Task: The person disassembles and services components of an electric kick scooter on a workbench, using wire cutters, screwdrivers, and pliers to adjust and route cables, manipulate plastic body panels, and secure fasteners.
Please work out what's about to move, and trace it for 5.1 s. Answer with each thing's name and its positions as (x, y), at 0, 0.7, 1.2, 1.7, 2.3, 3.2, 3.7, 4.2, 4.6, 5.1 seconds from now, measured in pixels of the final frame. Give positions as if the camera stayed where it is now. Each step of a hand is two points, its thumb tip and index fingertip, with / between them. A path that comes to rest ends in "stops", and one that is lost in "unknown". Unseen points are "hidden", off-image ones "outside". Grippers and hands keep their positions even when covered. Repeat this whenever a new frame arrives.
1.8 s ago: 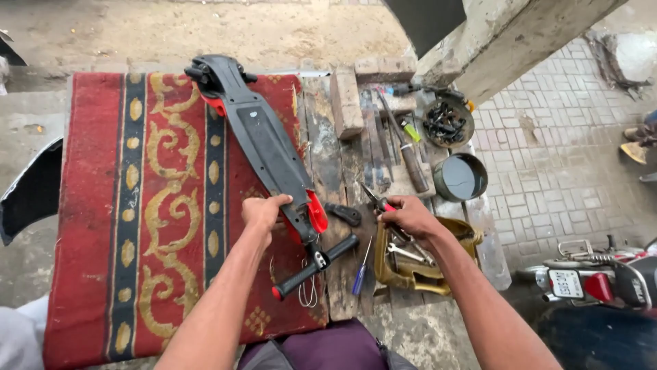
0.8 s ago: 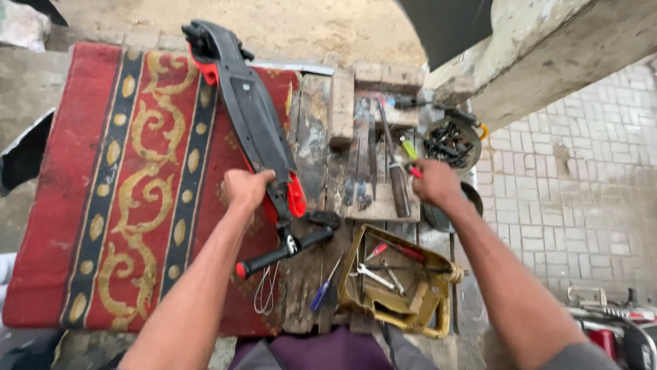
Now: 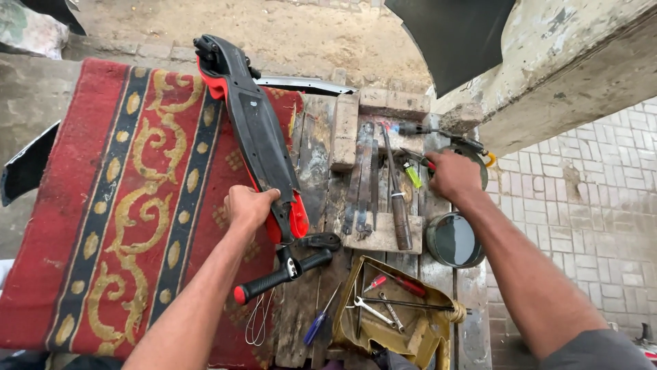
red-handled long-nose pliers: (430, 165) (415, 130) (409, 130) (412, 131) (410, 132) (408, 134) (412, 135) stops
right hand: (438, 177)/(425, 160) (422, 138)/(415, 133) (417, 134)/(415, 137) (419, 141)/(415, 142) (417, 142)/(416, 141) (417, 140)/(418, 140) (419, 146)/(422, 144) (411, 151)/(422, 152) stops

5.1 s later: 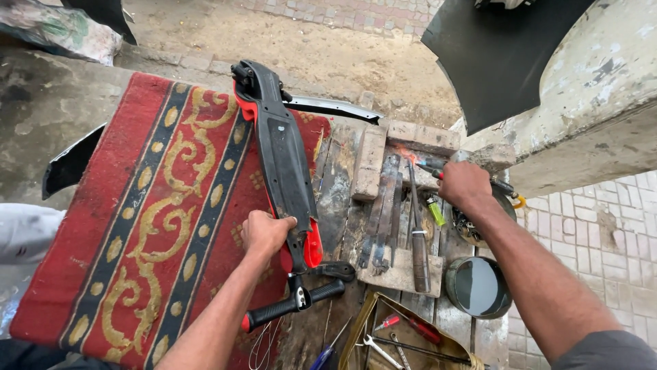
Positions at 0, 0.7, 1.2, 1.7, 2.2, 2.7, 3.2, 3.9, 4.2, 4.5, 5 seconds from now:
black and red kick scooter: (287, 173) (289, 173) (289, 172) (288, 172) (289, 172) (286, 174) (281, 178) (275, 180) stops
red-handled long-nose pliers: (439, 175) (440, 174) (440, 174) (439, 175) (439, 175) (441, 175) (339, 236) (326, 262) (319, 262) (316, 261) (311, 256)
left hand: (295, 225)/(286, 233) (294, 223)/(285, 232) (295, 223)/(285, 232) (292, 223)/(282, 229) (291, 222)/(280, 227) (290, 222)/(276, 227) (288, 226)/(269, 226) (282, 226)/(269, 227) stops
right hand: (439, 185)/(451, 186) (438, 185)/(454, 185) (437, 187)/(454, 184) (440, 186)/(454, 185) (439, 187)/(454, 184) (435, 185)/(451, 190) (334, 255)/(342, 255) (316, 276)/(324, 274) (311, 279)/(320, 274) stops

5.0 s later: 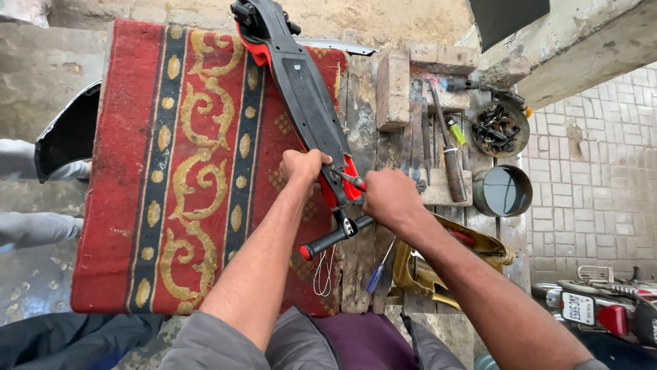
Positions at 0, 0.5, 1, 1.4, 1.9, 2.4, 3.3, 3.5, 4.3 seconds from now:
red-handled long-nose pliers: (361, 184) (358, 183) (359, 186) (361, 187) (358, 187) (356, 186) (370, 197) (367, 199) (361, 201)
right hand: (364, 201)/(373, 201) (367, 198)/(375, 202) (368, 200)/(376, 203) (367, 203)/(377, 206) (368, 203)/(376, 207) (370, 204)/(373, 209) (366, 211)/(366, 202) (362, 213)/(360, 202) (358, 217)/(358, 213)

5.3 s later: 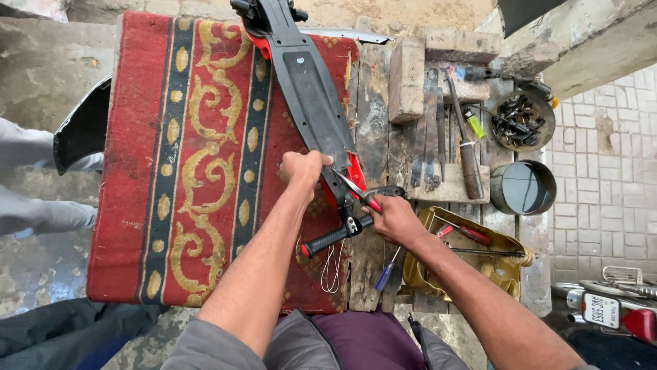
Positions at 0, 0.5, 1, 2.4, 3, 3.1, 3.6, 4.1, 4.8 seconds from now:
red-handled long-nose pliers: (368, 199) (368, 199) (369, 199) (375, 195) (372, 195) (372, 195) (371, 196) (370, 197) (391, 198)
left hand: (329, 161)/(311, 164) (332, 159)/(312, 163) (334, 158)/(315, 163) (341, 158)/(322, 159) (342, 159)/(322, 160) (339, 157)/(320, 160) (339, 157)/(321, 161) (339, 158)/(323, 161) (334, 157)/(316, 159)
right hand: (363, 212)/(373, 215) (369, 213)/(376, 214) (369, 212)/(376, 214) (378, 208)/(383, 207) (377, 207)/(379, 204) (375, 207)/(377, 205) (378, 210)/(379, 206) (377, 212)/(378, 207) (389, 203)/(391, 197)

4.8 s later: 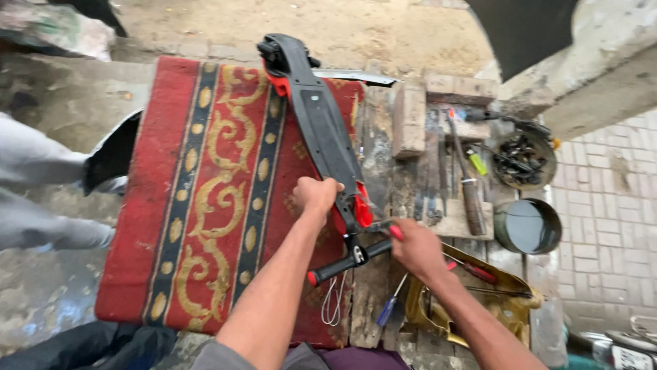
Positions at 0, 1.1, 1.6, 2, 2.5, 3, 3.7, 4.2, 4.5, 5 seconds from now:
red-handled long-nose pliers: (393, 230) (458, 237) stops
right hand: (391, 234)/(394, 229) (499, 223)/(503, 239) (499, 226)/(513, 236) (399, 204)/(394, 184) (360, 227)/(345, 195) (360, 229)/(341, 200) (369, 223)/(357, 182) (357, 233)/(360, 182) (352, 236)/(354, 181) (354, 237)/(344, 194)

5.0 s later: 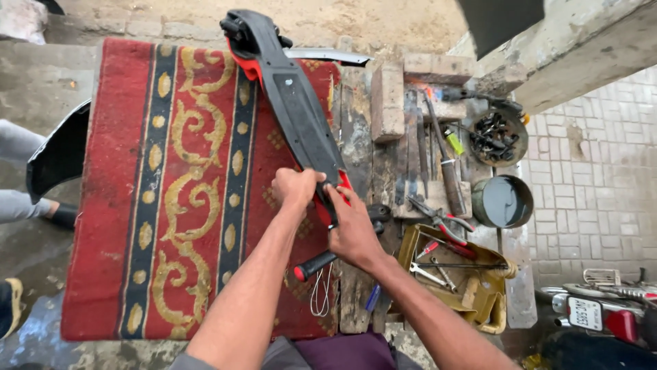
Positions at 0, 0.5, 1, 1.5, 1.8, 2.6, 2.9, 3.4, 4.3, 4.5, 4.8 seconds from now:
red-handled long-nose pliers: (440, 221) (440, 221) (440, 221) (440, 221) (440, 221) (440, 221) (440, 221) (440, 221) (426, 210) (425, 208) (433, 207)
left hand: (321, 177)/(307, 183) (319, 178)/(307, 184) (318, 177)/(305, 182) (320, 179)/(308, 185) (323, 177)/(308, 182) (321, 179)/(309, 183) (323, 178)/(312, 183) (326, 179)/(310, 184) (320, 169)/(306, 179) (323, 165)/(310, 178) (319, 153)/(313, 178)
right hand: (340, 229)/(326, 186) (344, 226)/(334, 182) (341, 223)/(330, 181) (339, 223)/(331, 179) (333, 228)/(325, 180) (336, 224)/(334, 176) (332, 233)/(329, 181) (361, 219)/(360, 182) (433, 219)/(436, 219) (429, 220)/(433, 218) (418, 202)/(429, 193)

